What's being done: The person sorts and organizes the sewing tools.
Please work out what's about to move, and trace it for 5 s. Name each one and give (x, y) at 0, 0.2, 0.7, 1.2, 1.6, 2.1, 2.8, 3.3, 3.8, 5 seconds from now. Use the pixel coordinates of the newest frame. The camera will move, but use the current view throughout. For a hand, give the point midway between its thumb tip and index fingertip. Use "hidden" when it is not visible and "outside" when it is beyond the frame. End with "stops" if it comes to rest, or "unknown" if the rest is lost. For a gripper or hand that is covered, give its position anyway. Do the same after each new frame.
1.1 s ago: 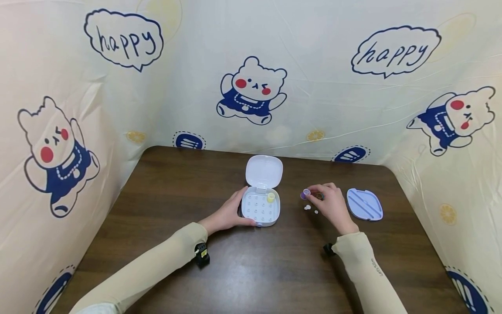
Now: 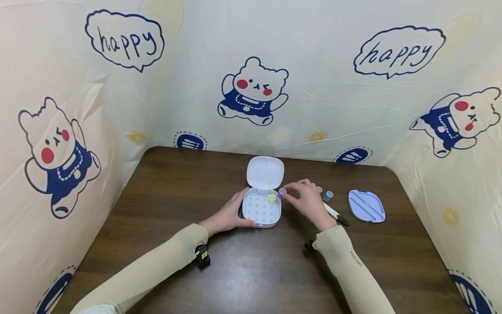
purple thread spool: (282, 194) (278, 193) (270, 194) (266, 195) (265, 195) stops
right hand: (276, 193) (272, 193) (264, 194) (258, 195) stops

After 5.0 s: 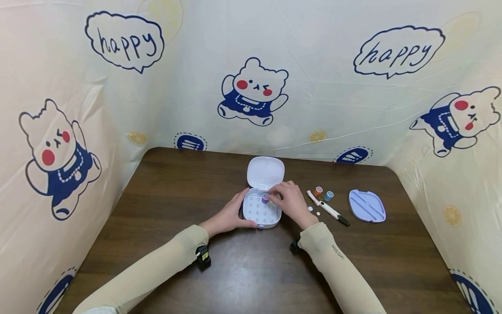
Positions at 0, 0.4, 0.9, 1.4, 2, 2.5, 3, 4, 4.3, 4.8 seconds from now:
right hand: (261, 197) (269, 195) (283, 194) (302, 194) (317, 193) (323, 193) (324, 194) (324, 195) (324, 195) (320, 192)

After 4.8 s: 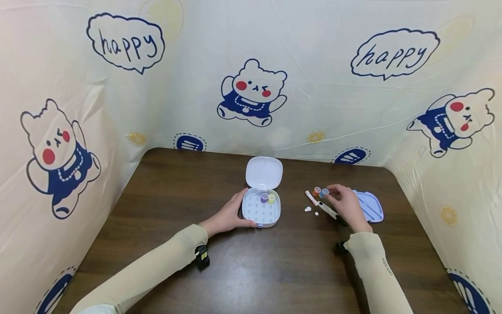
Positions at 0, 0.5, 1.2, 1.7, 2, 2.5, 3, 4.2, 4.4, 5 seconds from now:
blue thread spool: (324, 193) (313, 193) (298, 192) (286, 193) (279, 194) (269, 195) (263, 196) (257, 196) stops
right hand: (318, 192) (308, 193) (293, 191) (279, 193) (272, 193) (264, 195) (256, 196) (251, 197) stops

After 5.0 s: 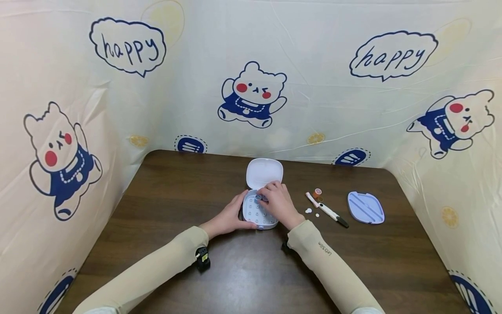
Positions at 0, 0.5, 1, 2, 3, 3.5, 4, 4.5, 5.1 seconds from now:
right hand: (251, 199) (255, 197) (263, 196) (294, 191) (313, 190) (312, 189) (312, 191) (312, 191) (308, 191)

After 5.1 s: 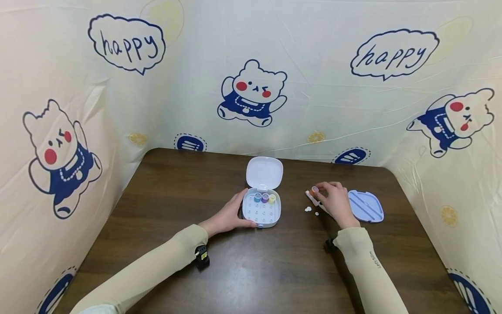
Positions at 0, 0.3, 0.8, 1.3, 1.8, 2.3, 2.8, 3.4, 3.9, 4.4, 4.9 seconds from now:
orange thread spool: (314, 191) (308, 191) (298, 194) (289, 194) (280, 194) (271, 195) (262, 194) (253, 193) stops
right hand: (308, 190) (303, 189) (291, 193) (283, 194) (273, 194) (264, 195) (254, 195) (245, 194) stops

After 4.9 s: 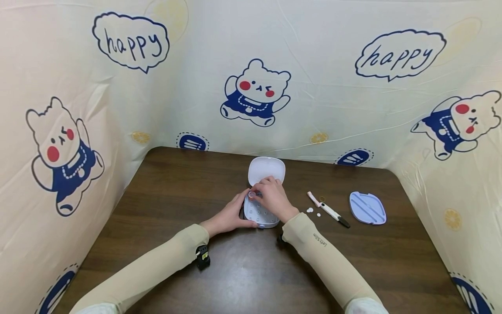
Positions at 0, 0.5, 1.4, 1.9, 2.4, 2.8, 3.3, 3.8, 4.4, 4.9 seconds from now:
right hand: (244, 196) (245, 196) (246, 197) (250, 194) (260, 194) (271, 194) (288, 196) (314, 198) (342, 203) (359, 207)

